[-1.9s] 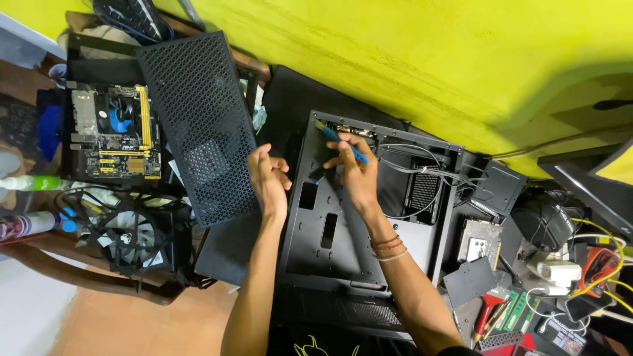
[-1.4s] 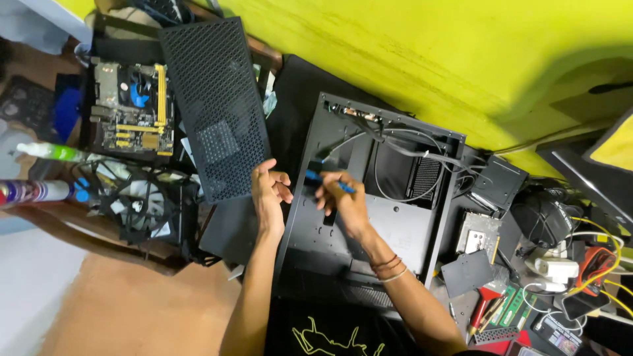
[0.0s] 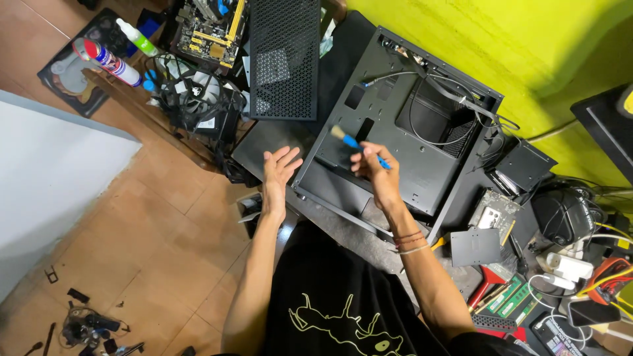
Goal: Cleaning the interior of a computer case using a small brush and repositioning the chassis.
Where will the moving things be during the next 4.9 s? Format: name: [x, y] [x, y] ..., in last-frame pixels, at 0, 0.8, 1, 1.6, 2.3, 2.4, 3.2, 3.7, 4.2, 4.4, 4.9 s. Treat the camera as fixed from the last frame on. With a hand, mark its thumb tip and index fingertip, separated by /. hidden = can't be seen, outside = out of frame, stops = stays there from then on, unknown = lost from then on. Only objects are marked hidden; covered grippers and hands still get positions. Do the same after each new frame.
small blue-handled brush: [358, 146] [409, 156] [455, 170] [456, 163] [455, 165] [453, 166] [428, 141] [452, 156] [451, 148] [452, 146] [483, 115]
left hand: [264, 154]/[288, 148] [351, 157]/[360, 152] [400, 182]/[404, 175] [472, 203]/[482, 200] [499, 233]/[501, 216] [497, 221]/[496, 204] [396, 125]/[396, 122] [402, 129]/[403, 126] [440, 166]/[461, 148] [451, 149]/[457, 145] [477, 123]/[483, 116]
right hand: [367, 151]/[360, 145] [418, 160]/[412, 152] [446, 184]/[451, 168] [446, 183]/[456, 172] [437, 184]/[452, 169] [439, 187]/[448, 176] [434, 155]/[432, 148] [441, 164]/[451, 158] [451, 158]/[451, 145] [476, 148]/[469, 145] [480, 143]/[480, 146]

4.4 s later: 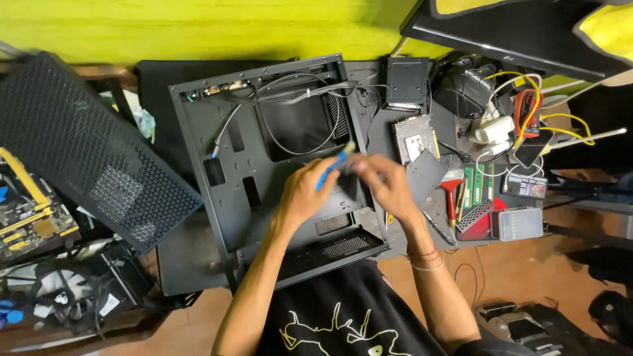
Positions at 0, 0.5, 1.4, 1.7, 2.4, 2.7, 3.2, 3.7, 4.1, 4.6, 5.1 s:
small blue-handled brush: [334, 166] [337, 114] [348, 180] [349, 184] [363, 226] [371, 253] [337, 242] [329, 263] [336, 249] [291, 274] [254, 283]
left hand: [336, 172]/[338, 160] [337, 128]/[338, 113] [349, 182]/[353, 172] [337, 185]/[341, 184] [354, 228]/[362, 229] [367, 251]/[364, 254] [328, 252]/[328, 248] [333, 288]/[324, 265] [233, 329]/[222, 310] [214, 350]/[209, 331] [211, 350]/[209, 332]
right hand: [354, 164]/[347, 161] [356, 135]/[358, 127] [401, 135]/[366, 130] [406, 173]/[368, 165] [404, 197]/[374, 182] [401, 199]/[374, 186] [387, 226]/[382, 212] [331, 270]/[328, 269] [359, 266]/[360, 250] [292, 277]/[292, 281] [254, 281]/[250, 282]

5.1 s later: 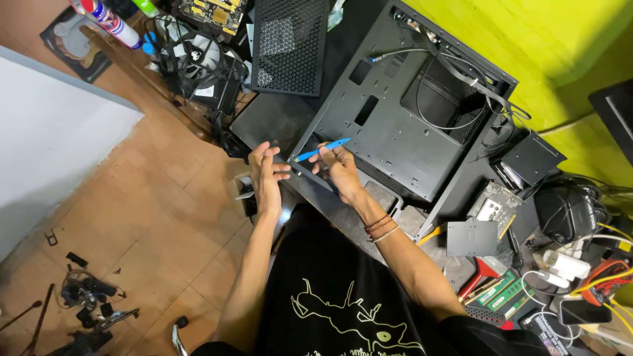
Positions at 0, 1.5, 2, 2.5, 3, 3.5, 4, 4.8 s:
small blue-handled brush: [319, 151] [401, 214] [399, 199] [435, 178] [424, 195] [440, 191] [446, 182] [411, 166]
left hand: [266, 150]/[267, 146] [358, 168]/[366, 166] [389, 181]/[395, 182] [389, 180]/[395, 181] [411, 209]/[408, 193] [426, 192]/[419, 196] [437, 182]/[424, 189] [394, 192]/[392, 195]
right hand: [322, 149]/[317, 149] [391, 203]/[400, 213] [395, 206]/[402, 208] [431, 191]/[426, 191] [413, 205]/[415, 194] [481, 191]/[484, 181] [481, 175]/[471, 170] [402, 180]/[400, 168]

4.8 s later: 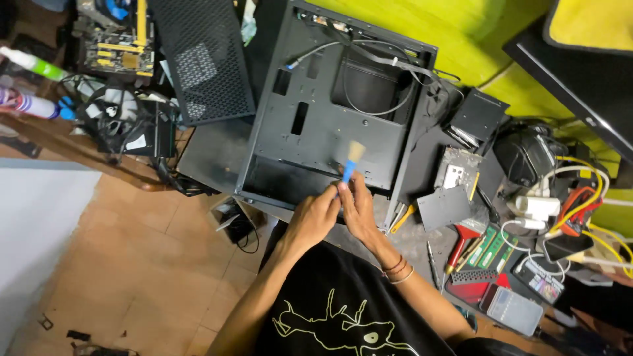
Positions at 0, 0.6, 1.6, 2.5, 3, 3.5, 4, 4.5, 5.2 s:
small blue-handled brush: [349, 168] [311, 148] [316, 102] [368, 126] [348, 107] [339, 42] [323, 78] [322, 70] [328, 75]
left hand: [338, 199]/[339, 201] [218, 144]/[225, 133] [294, 95]/[282, 63] [346, 147]/[344, 102] [339, 104]/[328, 66] [334, 95]/[324, 57] [312, 72]/[312, 45] [324, 85]/[319, 76] [317, 88]/[319, 90]
right hand: [344, 184]/[340, 172] [315, 162]/[306, 164] [324, 117]/[323, 109] [366, 150]/[374, 144] [350, 126]/[355, 121] [340, 59]/[347, 58] [330, 86]/[331, 85] [301, 100]/[318, 64] [339, 112]/[349, 91]

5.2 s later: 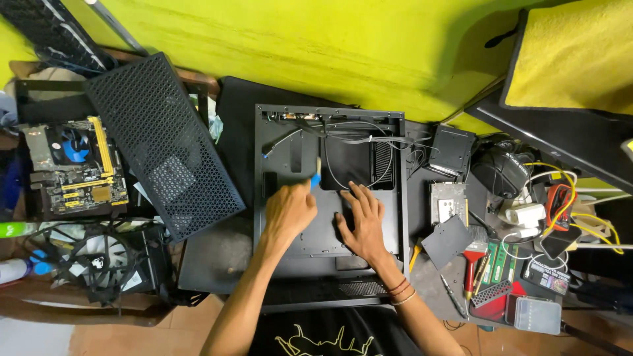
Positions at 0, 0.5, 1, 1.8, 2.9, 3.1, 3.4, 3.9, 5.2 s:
small blue-handled brush: [315, 179] [346, 228] [358, 220] [422, 160] [277, 108] [276, 116] [283, 125] [300, 112] [366, 119]
left hand: [309, 197]/[310, 193] [347, 235]/[347, 224] [375, 234]/[351, 195] [336, 174]/[337, 162] [324, 170]/[323, 162] [324, 171]/[317, 169] [319, 173]/[317, 173] [324, 172]/[324, 163] [324, 172]/[322, 162]
right hand: [337, 215]/[341, 193] [347, 238]/[345, 219] [329, 226]/[328, 213] [415, 147]/[408, 145] [260, 109]/[260, 108] [268, 117]/[267, 114] [273, 123]/[273, 119] [289, 119]/[290, 114] [352, 114]/[354, 112]

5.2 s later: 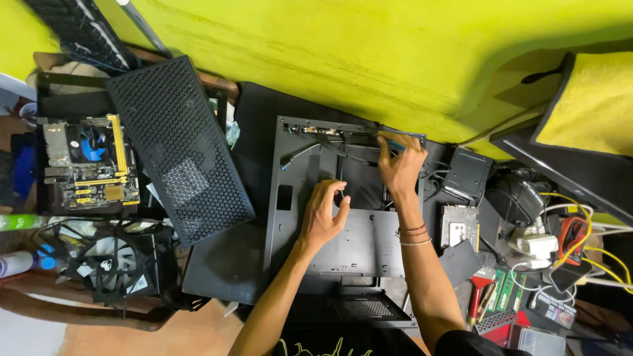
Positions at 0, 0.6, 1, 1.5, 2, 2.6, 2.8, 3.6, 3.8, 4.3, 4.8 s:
small blue-handled brush: [393, 144] [430, 168] [450, 195] [375, 254] [394, 277] [405, 319] [394, 321] [362, 320] [348, 301] [287, 329] [343, 236]
left hand: [347, 197]/[345, 186] [349, 198]/[349, 187] [350, 202]/[351, 192] [370, 241]/[367, 226] [386, 278]/[391, 275] [395, 316]/[387, 322] [383, 325]/[385, 328] outside/[364, 336] [327, 350]/[332, 331] outside/[249, 342] [324, 310]/[314, 289]
right hand: [379, 138]/[381, 136] [420, 164]/[420, 164] [435, 189]/[439, 189] [394, 271]/[392, 260] [393, 281]/[391, 267] [446, 294]/[440, 290] [434, 302]/[427, 300] [364, 336]/[365, 329] [359, 313]/[356, 310] [310, 327]/[287, 323] [352, 278]/[349, 252]

